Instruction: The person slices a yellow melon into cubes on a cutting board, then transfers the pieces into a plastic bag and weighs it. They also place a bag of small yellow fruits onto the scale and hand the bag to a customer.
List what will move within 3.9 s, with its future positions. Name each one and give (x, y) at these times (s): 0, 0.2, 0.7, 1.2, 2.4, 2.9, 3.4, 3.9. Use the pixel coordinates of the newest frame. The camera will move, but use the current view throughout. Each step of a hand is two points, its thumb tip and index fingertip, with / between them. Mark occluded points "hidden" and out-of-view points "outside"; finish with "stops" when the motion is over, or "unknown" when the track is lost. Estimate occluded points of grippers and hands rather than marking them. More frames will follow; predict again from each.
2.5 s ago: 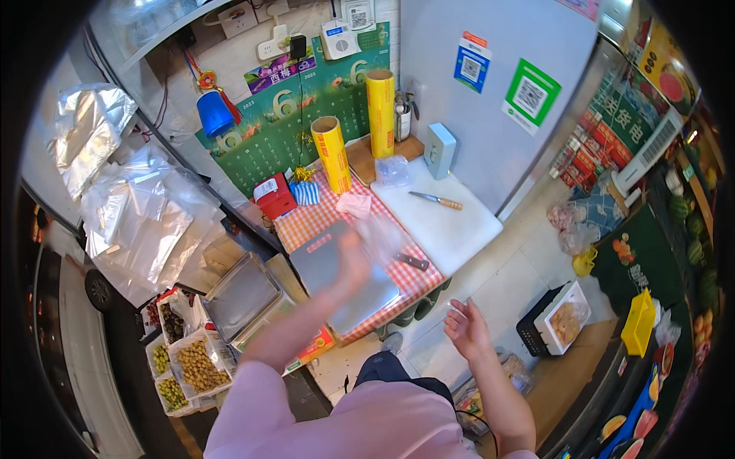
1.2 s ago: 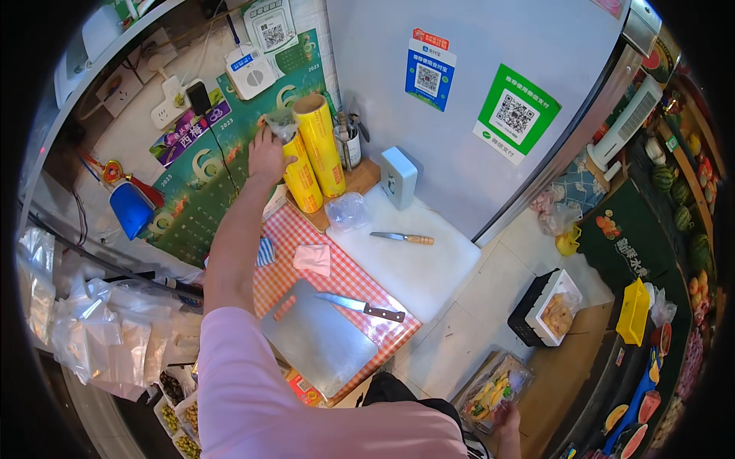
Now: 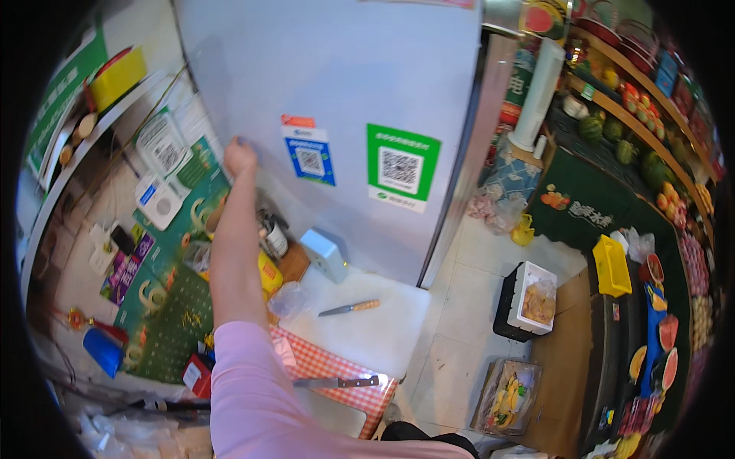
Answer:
left hand: (245, 143)/(239, 136) (240, 138)/(236, 136) (252, 150)/(250, 155) (431, 272)/(434, 273) (467, 377)/(465, 377) (418, 388)/(411, 401) (441, 347)/(434, 352) (484, 395)/(478, 403)
right hand: (528, 458)/(522, 458) outside outside outside (510, 455)/(507, 457) (548, 321)/(545, 325) (540, 296)/(542, 302) (546, 291)/(546, 291)

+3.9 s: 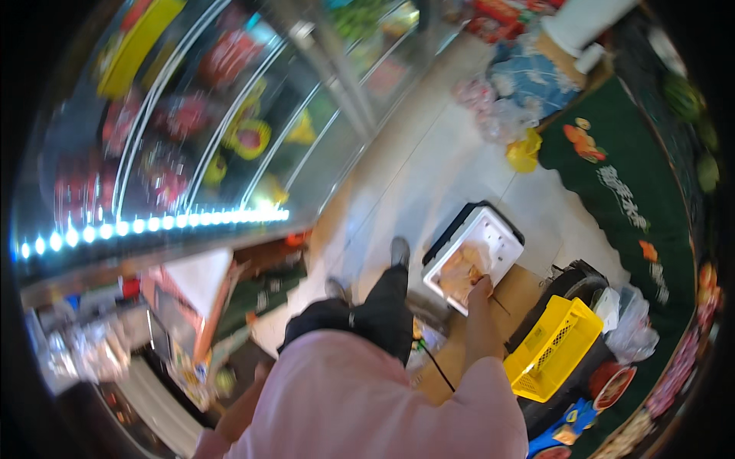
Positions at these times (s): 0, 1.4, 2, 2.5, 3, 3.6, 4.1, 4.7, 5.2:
clear bag of small yellow fruits: (464, 271) (267, 303) (315, 290) (320, 287) (324, 281) (307, 314) (224, 397) (176, 431) (160, 382)
white foam box: (474, 258) (474, 258) (394, 230) (398, 234) (398, 228) (480, 268) hidden hidden hidden
left hand: (281, 360)/(278, 361) (258, 319)/(273, 318) (278, 323)/(279, 328) (278, 322)/(281, 327) (278, 311)/(281, 318) (274, 348)/(276, 354) (212, 395)/(221, 393) (177, 436)/(176, 436) (349, 392)/(357, 390)
right hand: (483, 276)/(480, 277) (261, 341)/(265, 334) (408, 260)/(419, 261) (413, 261)/(424, 259) (416, 261)/(420, 264) (464, 284)/(468, 287) (220, 377)/(227, 375) (143, 413)/(153, 419) (112, 371)/(120, 372)

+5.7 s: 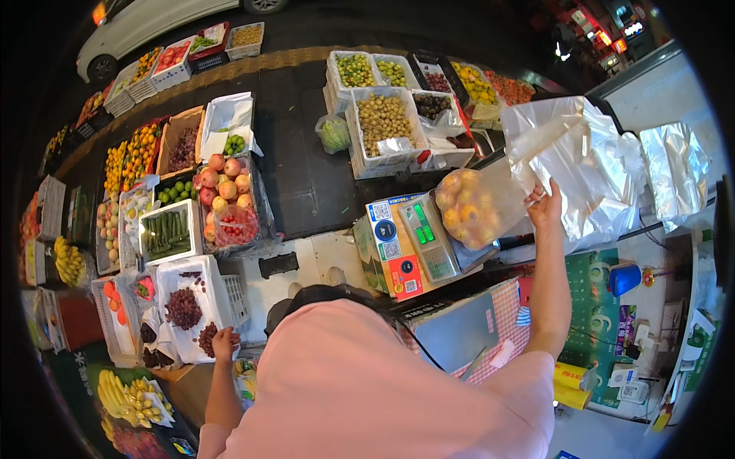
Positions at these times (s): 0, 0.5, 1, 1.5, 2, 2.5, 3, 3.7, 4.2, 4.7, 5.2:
clear bag of small yellow fruits: (471, 207) (465, 218) (464, 217) (467, 218) (466, 217) (466, 219) (467, 218) (407, 159) (318, 172) (352, 199) (353, 200)
left hand: (230, 328)/(234, 329) (246, 312)/(249, 314) (248, 324)/(249, 327) (249, 324)/(251, 326) (252, 324)/(253, 325) (258, 323)/(260, 327) (261, 323)/(265, 327) (250, 313)/(254, 316) (230, 285)/(234, 290) (247, 283)/(251, 291) (260, 254)/(263, 265)
right hand: (550, 176)/(537, 181) (520, 189)/(516, 189) (509, 197)/(507, 205) (513, 196)/(510, 207) (512, 193)/(510, 204) (517, 191)/(513, 193) (531, 186)/(525, 191) (488, 85)/(480, 95) (345, 145)/(346, 149) (353, 189)/(356, 194) (369, 154)/(371, 156)

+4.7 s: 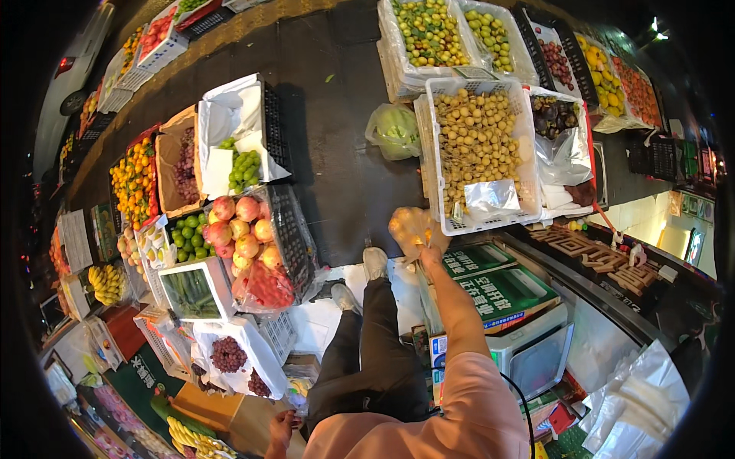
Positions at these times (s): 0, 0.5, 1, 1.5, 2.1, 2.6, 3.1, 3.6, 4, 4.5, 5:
green melon in a clear bag: (394, 131) (394, 131) (394, 131) (395, 131) (358, 190) (365, 414) (526, 441) (552, 416) (543, 413) (541, 412) (542, 406)
small yellowish packet: hidden hidden (358, 276) (302, 367) (290, 392) (249, 370) (257, 365) (268, 378) (277, 380) (265, 379) (264, 382)
left hand: (290, 411)/(295, 411) (298, 399)/(304, 400) (335, 311)/(321, 296) (298, 362)/(301, 363) (289, 392)/(294, 395) (248, 367)/(250, 370) (257, 366)/(254, 364) (263, 377)/(261, 372) (273, 380)/(270, 375) (261, 377)/(261, 376) (262, 381)/(259, 382)
right hand: (418, 243)/(422, 245) (447, 212)/(450, 213) (366, 273)/(364, 271) (403, 163)/(402, 158) (364, 194)/(370, 189) outside outside (581, 452)/(588, 447) (578, 445)/(577, 442) (575, 446)/(577, 440) (573, 439)/(576, 432)

